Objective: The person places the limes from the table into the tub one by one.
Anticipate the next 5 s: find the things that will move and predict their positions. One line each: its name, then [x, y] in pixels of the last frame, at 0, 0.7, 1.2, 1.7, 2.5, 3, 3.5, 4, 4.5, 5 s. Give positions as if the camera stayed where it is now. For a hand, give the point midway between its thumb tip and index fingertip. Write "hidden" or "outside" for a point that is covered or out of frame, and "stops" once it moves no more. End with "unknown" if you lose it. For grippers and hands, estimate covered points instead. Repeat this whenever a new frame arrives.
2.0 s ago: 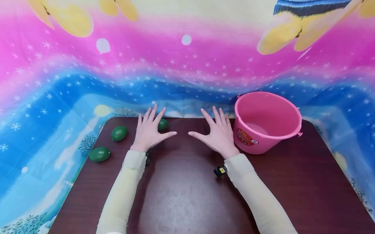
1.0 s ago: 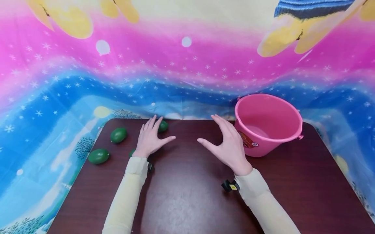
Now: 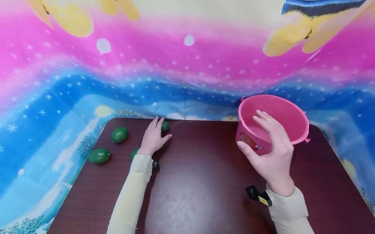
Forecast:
pink plastic bucket: [272, 125] [272, 125] [272, 125] [271, 126] [268, 131] [263, 142] [259, 152] stops
right hand: [249, 129] [296, 126] [298, 128] [299, 129] [299, 139] [297, 146] [292, 156] [287, 148] [286, 140] [280, 149]

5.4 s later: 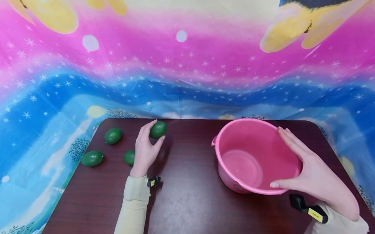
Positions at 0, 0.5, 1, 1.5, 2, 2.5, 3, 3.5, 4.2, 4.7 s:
green lime: [158, 130] [158, 130] [160, 130] [162, 129] [166, 129] [168, 129] stops
left hand: [162, 128] [162, 128] [164, 128] [167, 128] [171, 128] [173, 129] stops
right hand: [277, 155] [276, 159] [275, 160] [275, 160] [274, 159] [279, 149] [288, 140] [287, 139] [273, 156] [274, 160]

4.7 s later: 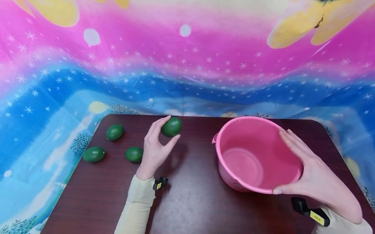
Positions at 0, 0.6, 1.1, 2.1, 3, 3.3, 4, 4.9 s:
pink plastic bucket: [258, 155] [257, 154] [253, 152] stops
green lime: [172, 127] [182, 131] [191, 136] [214, 147] [228, 156] [233, 157] [248, 154] [248, 154]
left hand: [177, 127] [186, 133] [195, 138] [216, 150] [228, 160] [229, 159] [219, 150] [189, 132]
right hand: [278, 160] [278, 159] [273, 157] [271, 157] stops

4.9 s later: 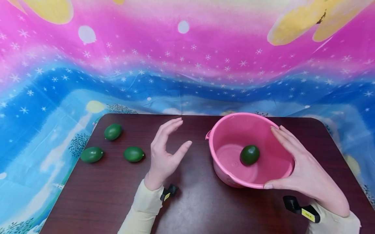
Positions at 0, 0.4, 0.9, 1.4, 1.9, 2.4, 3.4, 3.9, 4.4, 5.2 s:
left hand: [188, 132] [176, 127] [166, 123] [146, 114] [128, 114] [125, 119] [121, 126] [118, 127] [118, 127] [117, 123]

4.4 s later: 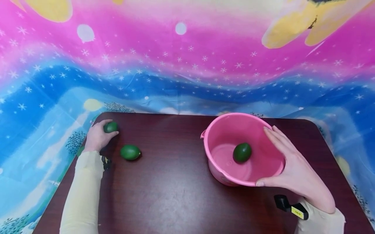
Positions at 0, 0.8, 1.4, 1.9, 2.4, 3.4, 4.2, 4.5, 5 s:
green lime: [111, 128] [110, 124] [112, 120] [118, 115] [124, 114] [140, 110] [148, 111] [150, 110] [156, 111]
left hand: [116, 126] [114, 121] [117, 116] [123, 111] [130, 110] [144, 107] [152, 107] [152, 107] [157, 110]

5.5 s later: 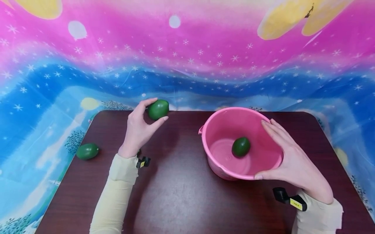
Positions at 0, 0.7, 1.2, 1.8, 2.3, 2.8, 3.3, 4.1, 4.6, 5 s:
green lime: [158, 110] [167, 111] [177, 113] [191, 119] [196, 120] [202, 120] [209, 121] [222, 123] [229, 126] [230, 127]
left hand: [163, 109] [172, 111] [184, 113] [197, 120] [202, 121] [208, 121] [215, 122] [230, 126] [237, 130] [238, 130]

